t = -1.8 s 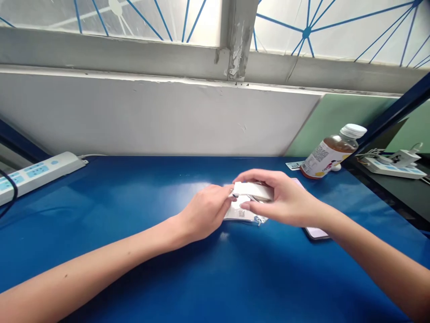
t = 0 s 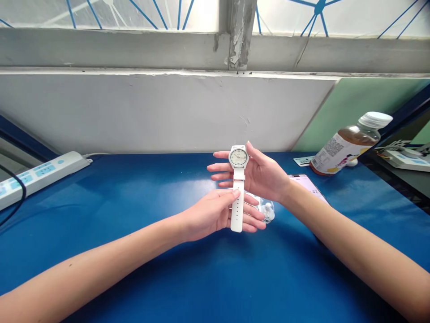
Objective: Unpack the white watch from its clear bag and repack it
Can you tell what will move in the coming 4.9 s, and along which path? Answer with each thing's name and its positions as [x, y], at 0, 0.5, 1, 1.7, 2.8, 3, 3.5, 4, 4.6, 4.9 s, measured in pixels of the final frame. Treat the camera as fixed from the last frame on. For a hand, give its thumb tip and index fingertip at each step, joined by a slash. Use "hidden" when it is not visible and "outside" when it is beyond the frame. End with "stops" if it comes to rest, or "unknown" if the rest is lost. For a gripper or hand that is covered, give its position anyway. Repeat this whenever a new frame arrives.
white wristwatch: [239, 170] [236, 162] [239, 170] [240, 171] [238, 163] [234, 167] [236, 168] [237, 173] [233, 167] [245, 189]
left hand: [245, 189]/[258, 206] [239, 178]/[250, 188] [248, 194]/[257, 202] [248, 194]/[257, 204] [246, 189]/[250, 179] [247, 193]/[248, 186] [248, 186]/[253, 197] [248, 187]/[253, 202] [238, 181]/[241, 188] [238, 200]/[245, 197]
right hand: [243, 143]/[217, 156] [236, 150]/[230, 151] [229, 164]/[217, 161] [230, 170]/[218, 163] [236, 152]/[229, 155] [228, 162]/[227, 159] [233, 153]/[223, 158] [241, 142]/[220, 153] [233, 159]/[224, 153] [255, 195]/[244, 184]

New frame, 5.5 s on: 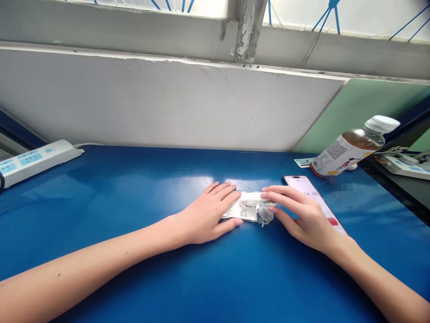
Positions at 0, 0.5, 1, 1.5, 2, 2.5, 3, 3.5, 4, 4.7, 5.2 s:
white wristwatch: [255, 198] [261, 196] [267, 194] [260, 202] [258, 204] [257, 205] [257, 206] [256, 206] [252, 206] [249, 206] [247, 205]
left hand: [243, 223]/[245, 199] [236, 219]/[242, 197] [235, 214]/[240, 194] [235, 213]/[239, 193] [236, 215]/[240, 194] stops
right hand: [272, 209]/[261, 196] [277, 206]/[268, 194] [281, 204]/[272, 194] [273, 213]/[261, 202] [272, 211]/[253, 201] [268, 218]/[253, 203] [274, 210]/[265, 208] [272, 213]/[264, 207] [270, 219]/[255, 208] [268, 218]/[259, 210] [264, 220]/[256, 208]

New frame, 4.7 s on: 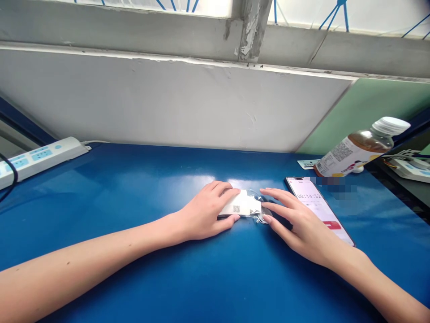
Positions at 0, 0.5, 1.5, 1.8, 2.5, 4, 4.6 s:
left hand: [237, 217]/[241, 195] [236, 216]/[244, 196] [240, 223]/[247, 196] [239, 233]/[247, 196] [239, 227]/[248, 196] [242, 232]/[249, 196] [239, 221]/[243, 194]
right hand: [268, 219]/[260, 211] [264, 221]/[257, 208] [272, 207]/[266, 199] [266, 221]/[254, 206] [264, 222]/[249, 203] [249, 233]/[242, 202] [252, 207]/[243, 196]

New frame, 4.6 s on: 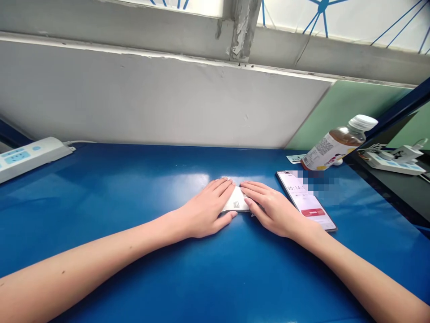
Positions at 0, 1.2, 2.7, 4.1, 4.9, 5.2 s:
clear plastic bag with white card and tag: [236, 199] [247, 195] [246, 190] stops
left hand: [235, 214]/[238, 189] [233, 210]/[243, 199] [234, 211]/[240, 204] stops
right hand: [247, 201]/[238, 191] [267, 193]/[262, 192] [263, 194]/[258, 179] [261, 196]/[257, 180] stops

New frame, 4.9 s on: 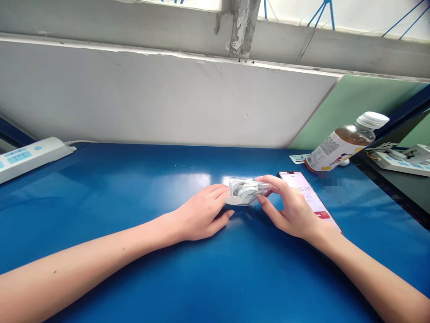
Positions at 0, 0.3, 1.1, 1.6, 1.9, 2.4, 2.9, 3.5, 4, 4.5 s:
white wristwatch: [247, 192] [247, 192] [247, 192] [246, 192] [244, 195] [240, 204] [237, 203] [239, 199] [242, 202] [243, 200]
clear plastic bag with white card and tag: [247, 192] [247, 192] [247, 192] [246, 194] [242, 200] [239, 209] [236, 207] [238, 203] [241, 202] [241, 200]
left hand: [233, 213]/[241, 206] [233, 213]/[240, 207] [233, 213]/[241, 206] [232, 207]/[239, 206] [232, 211]/[236, 178] [235, 234]/[240, 182] [236, 213]/[232, 186] [234, 211]/[234, 187] [233, 217]/[231, 187] [235, 222]/[232, 186]
right hand: [260, 199]/[257, 181] [260, 200]/[257, 181] [261, 199]/[257, 181] [261, 197]/[257, 183] [257, 197]/[253, 181] [251, 201]/[250, 190] [247, 211]/[245, 188] [252, 198]/[250, 182] [253, 201]/[252, 185] [257, 215]/[251, 185]

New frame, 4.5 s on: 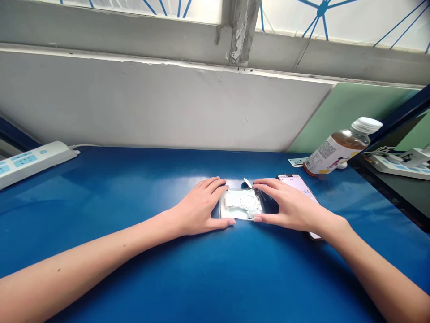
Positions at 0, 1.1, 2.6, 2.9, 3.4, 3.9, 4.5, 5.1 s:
left hand: [235, 224]/[232, 189] [229, 206]/[229, 176] [231, 216]/[229, 189] stops
right hand: [257, 217]/[251, 188] [257, 198]/[253, 199] [250, 209]/[247, 182] [251, 201]/[244, 187] [261, 202]/[243, 187] [259, 197]/[243, 190] [263, 199]/[242, 191] [261, 200]/[242, 191]

